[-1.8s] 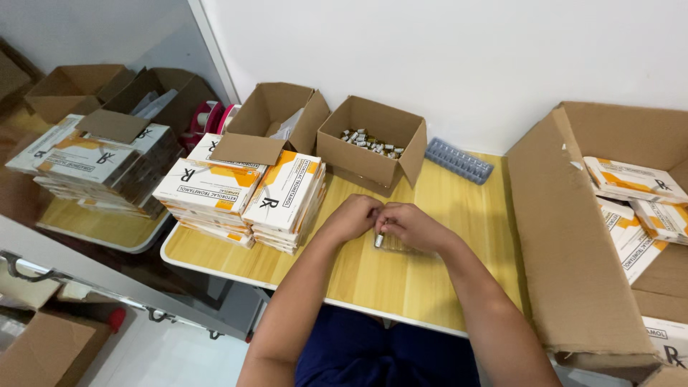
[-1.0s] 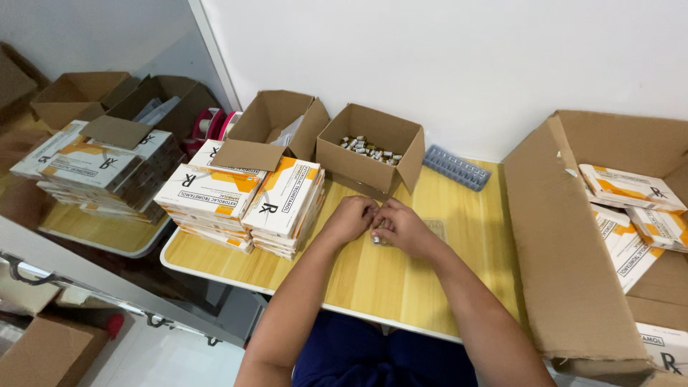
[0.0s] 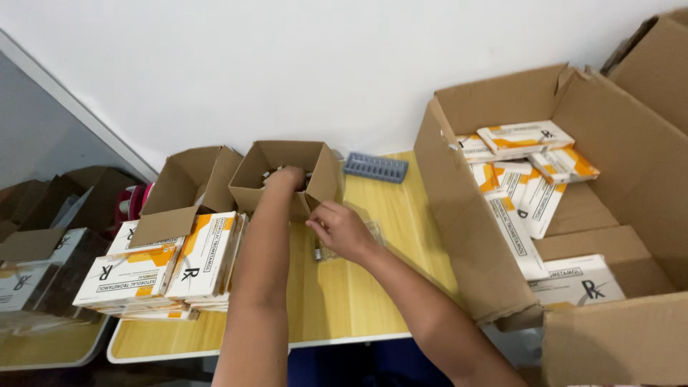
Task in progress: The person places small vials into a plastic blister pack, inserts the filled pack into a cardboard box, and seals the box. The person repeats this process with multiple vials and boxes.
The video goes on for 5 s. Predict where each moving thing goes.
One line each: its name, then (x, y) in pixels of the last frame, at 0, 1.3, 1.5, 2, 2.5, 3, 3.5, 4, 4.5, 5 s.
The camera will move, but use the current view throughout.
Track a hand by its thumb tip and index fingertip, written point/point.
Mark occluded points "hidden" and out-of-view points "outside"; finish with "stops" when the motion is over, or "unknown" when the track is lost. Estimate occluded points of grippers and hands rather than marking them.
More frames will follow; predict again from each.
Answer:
clear plastic blister tray: (346, 243) (346, 243) (346, 243) (346, 243) (346, 243) (346, 243) (346, 243) (323, 234) (318, 240) (333, 256)
small amber vial with white label: hidden (320, 191) (316, 192) (311, 199) (295, 224) (298, 256) (298, 259) (300, 259) (295, 268) (295, 268)
small amber vial with white label: hidden hidden hidden hidden (255, 140) (297, 219) (296, 224) (298, 226) (313, 233) (315, 254)
left hand: (300, 185)/(298, 182) (286, 183)/(282, 177) (288, 181)/(288, 178) (287, 177)/(287, 177) (263, 140)/(262, 138) (305, 217)/(307, 214) (307, 224)/(308, 224) (310, 227)/(308, 226) (304, 246)/(296, 245) (309, 245)/(311, 239)
right hand: (310, 223)/(315, 221) (329, 189)/(333, 181) (327, 193)/(329, 183) (322, 198)/(324, 189) (311, 223)/(312, 215) (313, 253)/(312, 247) (315, 254)/(311, 248) (313, 248)/(313, 246) (318, 224)/(319, 222) (316, 244)/(317, 245)

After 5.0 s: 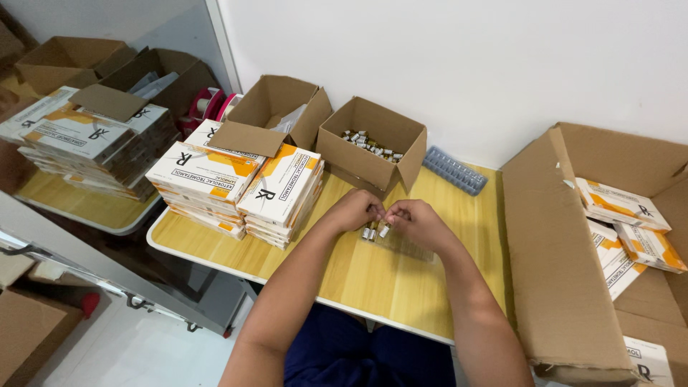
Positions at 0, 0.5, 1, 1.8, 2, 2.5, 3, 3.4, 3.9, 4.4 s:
small amber vial with white label: hidden hidden hidden hidden hidden (398, 204) (388, 240) stops
left hand: (378, 219)/(381, 214) (375, 217)/(377, 215) (390, 162)/(386, 161) (388, 148)/(388, 146) (395, 127)/(392, 127) (396, 212)/(391, 207) (380, 233)/(384, 217) (380, 234)/(388, 212) (380, 154)/(375, 148) (377, 160)/(371, 156)
right hand: (389, 221)/(388, 222) (379, 237)/(384, 221) (385, 211)/(393, 205) (388, 209)/(394, 204) (391, 204)/(397, 199) (408, 200)/(405, 201) (389, 237)/(388, 229) (388, 238)/(393, 225) (406, 193)/(413, 187) (403, 199)/(408, 195)

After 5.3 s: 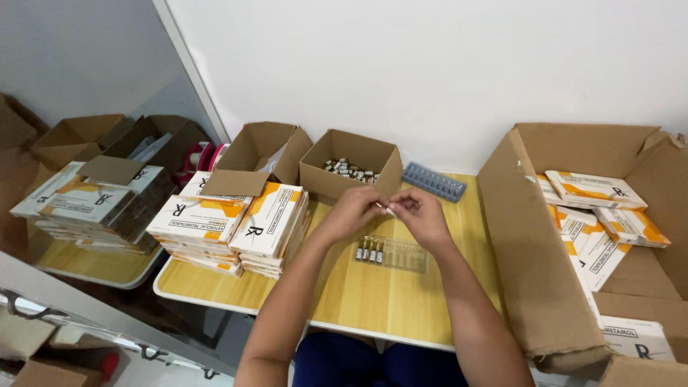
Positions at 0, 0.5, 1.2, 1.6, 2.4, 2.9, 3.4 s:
small amber vial with white label: (388, 210) (385, 236) (381, 256) stops
left hand: (385, 211)/(384, 206) (373, 241)/(370, 228) (372, 264)/(367, 243) (371, 263)/(367, 242) (371, 246)/(366, 237) (370, 182)/(366, 181) (356, 180)/(356, 178)
right hand: (390, 205)/(390, 199) (390, 243)/(389, 233) (381, 253)/(384, 250) (383, 259)/(382, 251) (389, 241)/(388, 234) (391, 229)/(394, 225) (391, 222)/(394, 219)

